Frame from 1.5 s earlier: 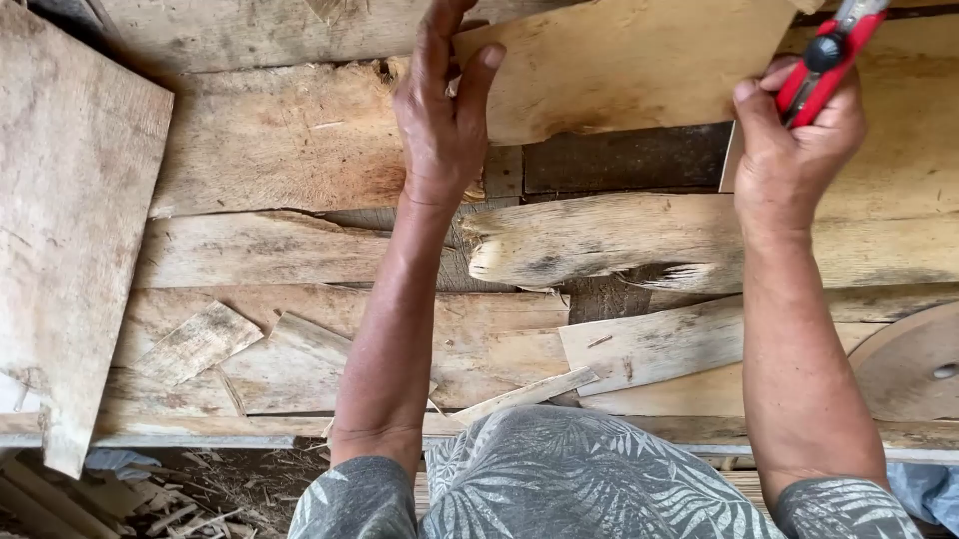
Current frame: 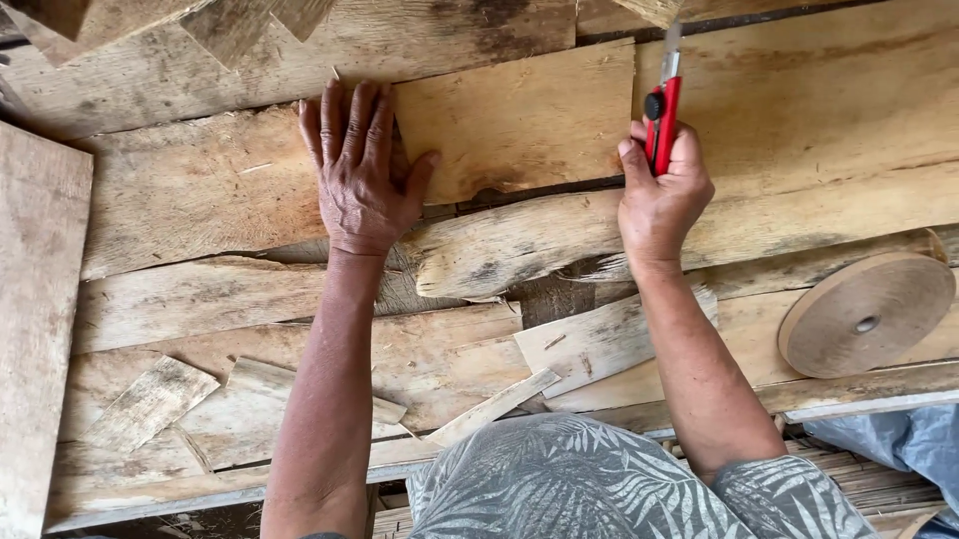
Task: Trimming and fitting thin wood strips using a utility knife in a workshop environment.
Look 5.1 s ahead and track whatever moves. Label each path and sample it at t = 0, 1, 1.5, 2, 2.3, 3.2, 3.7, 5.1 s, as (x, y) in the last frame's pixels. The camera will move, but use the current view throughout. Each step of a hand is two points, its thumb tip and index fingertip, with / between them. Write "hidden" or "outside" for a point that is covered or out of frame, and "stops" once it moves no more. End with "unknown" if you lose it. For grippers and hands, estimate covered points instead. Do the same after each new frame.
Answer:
red utility knife: (662, 112) (584, 153) (568, 165) (560, 170) (558, 169) (603, 138) (677, 375) (786, 343)
tan rectangular veneer piece: (512, 123) (518, 128) (506, 121) (511, 123) (516, 125) (502, 182) stops
left hand: (436, 150)/(387, 91) (408, 144)/(384, 95) (422, 146)/(384, 90) (384, 136)/(370, 91) (388, 136)/(376, 97) (420, 246)/(386, 215) (515, 504)/(511, 471) (605, 328)/(582, 278)
right hand: (624, 139)/(646, 122) (576, 162)/(598, 158) (577, 176)/(591, 161) (560, 176)/(588, 167) (565, 182)/(588, 168) (595, 151)/(626, 158) (656, 378)/(663, 375) (759, 353)/(774, 356)

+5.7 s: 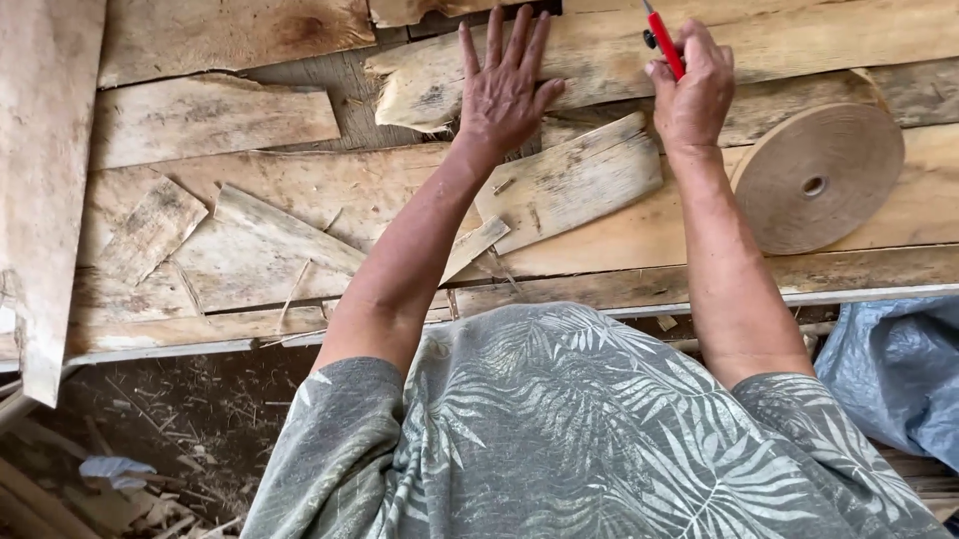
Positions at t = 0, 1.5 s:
red utility knife: (662, 42) (642, 53)
right hand: (648, 62)/(674, 39) (633, 72)/(635, 70)

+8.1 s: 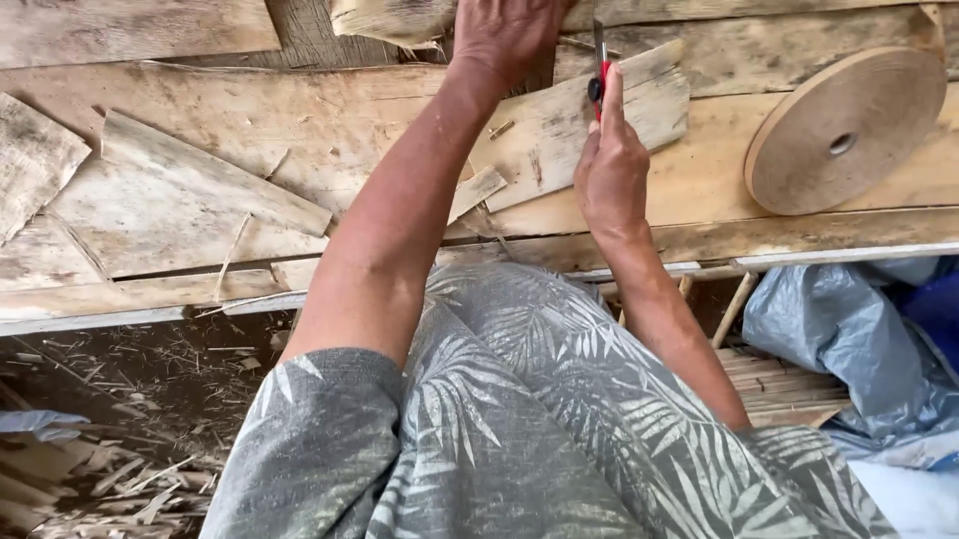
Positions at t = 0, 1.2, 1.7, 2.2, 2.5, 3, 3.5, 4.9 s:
red utility knife: (601, 84) (599, 86) (597, 71) (614, 78) outside outside outside outside
ragged dark-stained veneer end piece: (405, 18) (405, 18) (405, 18) (405, 18) (405, 18) outside (298, 337) hidden
right hand: (596, 128)/(625, 72) (598, 127)/(618, 72) (593, 126)/(622, 65) (608, 107)/(628, 41) outside outside outside outside

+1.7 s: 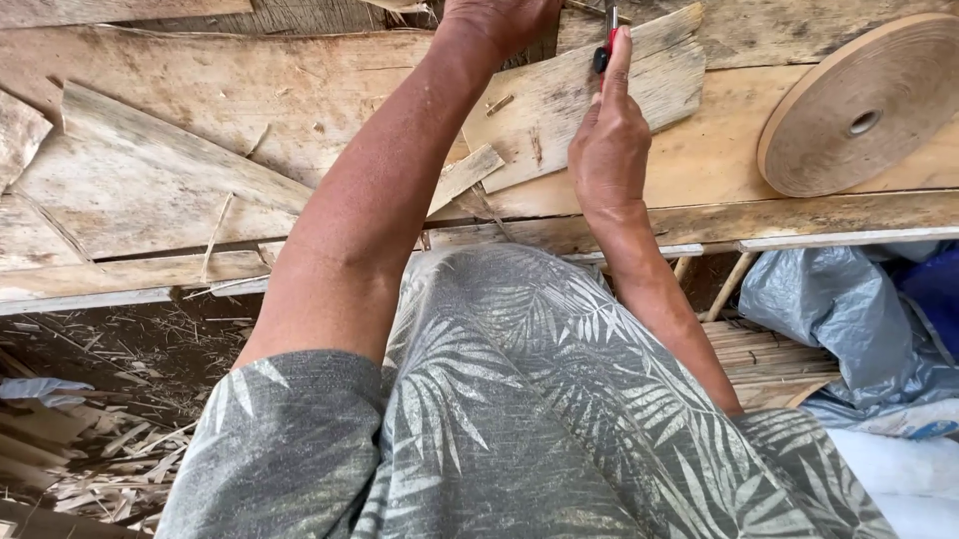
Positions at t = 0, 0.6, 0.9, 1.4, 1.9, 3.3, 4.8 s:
red utility knife: (608, 51) (627, 61) outside outside outside outside (619, 52)
ragged dark-stained veneer end piece: outside outside outside outside (295, 331) hidden hidden
right hand: (602, 109)/(636, 45) (620, 92)/(644, 19) outside outside outside outside (613, 89)/(645, 30)

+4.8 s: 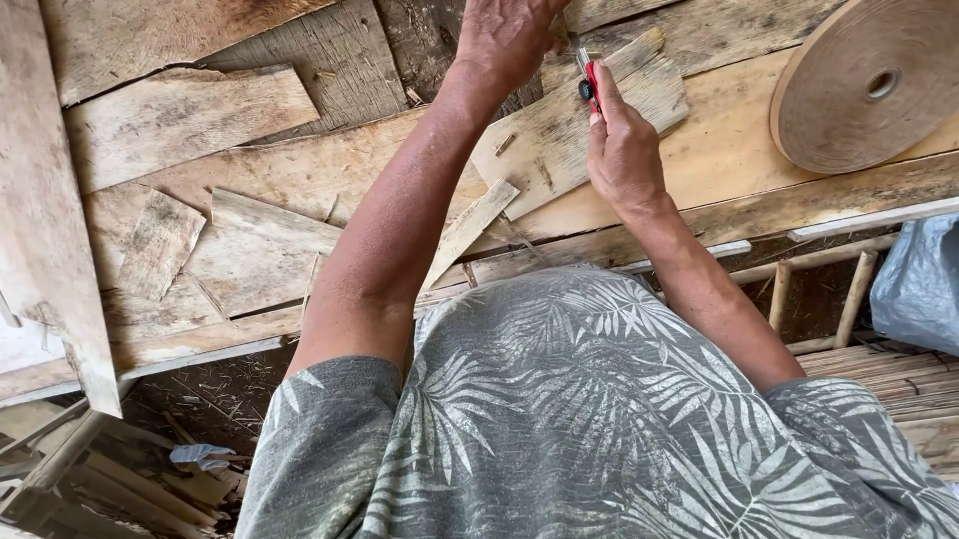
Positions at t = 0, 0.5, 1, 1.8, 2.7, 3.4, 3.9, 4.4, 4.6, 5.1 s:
red utility knife: (590, 85) (580, 82) (602, 83) (657, 76) (651, 195) (535, 207) (514, 233) (732, 201) (763, 200) (778, 180)
narrow pale wood strip: (470, 228) (470, 228) (470, 228) (470, 228) (470, 228) (461, 223) (328, 243) (319, 247) stops
short greyish veneer board: (557, 138) (557, 138) (557, 138) (557, 138) (557, 138) (557, 138) (557, 138) (557, 138) (578, 137) (630, 217)
right hand: (596, 116)/(604, 63) (583, 125)/(596, 68) (606, 113)/(619, 60) (635, 101)/(647, 70) (623, 214)/(633, 217) (531, 232)/(545, 223) (529, 249)/(533, 243) (697, 223)/(706, 224) (727, 216)/(739, 213) (719, 198)/(743, 191)

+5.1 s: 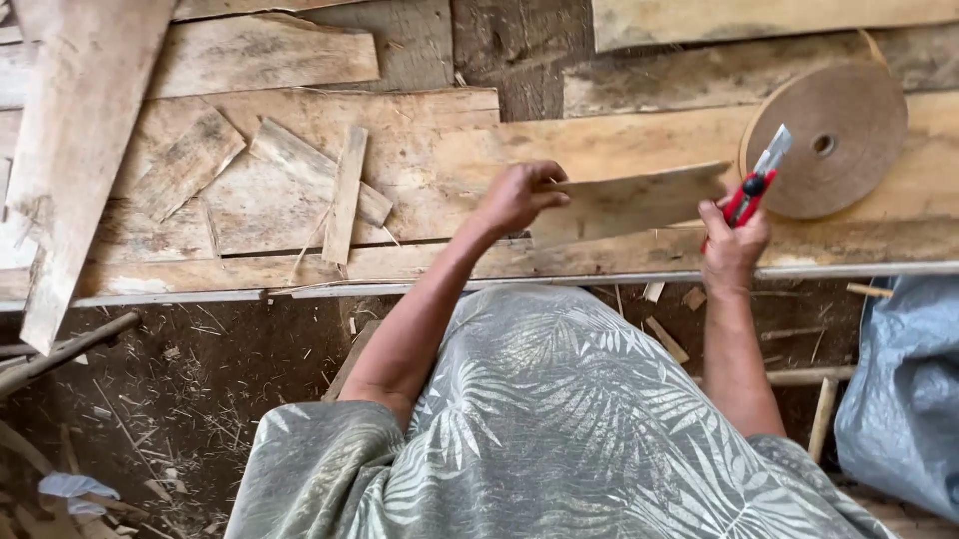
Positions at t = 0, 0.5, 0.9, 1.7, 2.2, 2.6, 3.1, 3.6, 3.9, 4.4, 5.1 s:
red utility knife: (754, 187) (809, 190) (795, 177) outside outside outside outside outside outside outside outside
long wide yellowish veneer sheet: (764, 18) (764, 18) (764, 18) outside outside outside outside outside outside outside outside
short greyish veneer board: (629, 205) (675, 204) (678, 206) (642, 183) stops
left hand: (571, 204)/(569, 191) (525, 197)/(531, 188) (457, 80)/(426, 27) outside outside outside outside outside outside outside outside
right hand: (705, 202)/(725, 196) (757, 198)/(777, 199) (775, 191)/(779, 189) outside outside outside outside outside outside outside outside

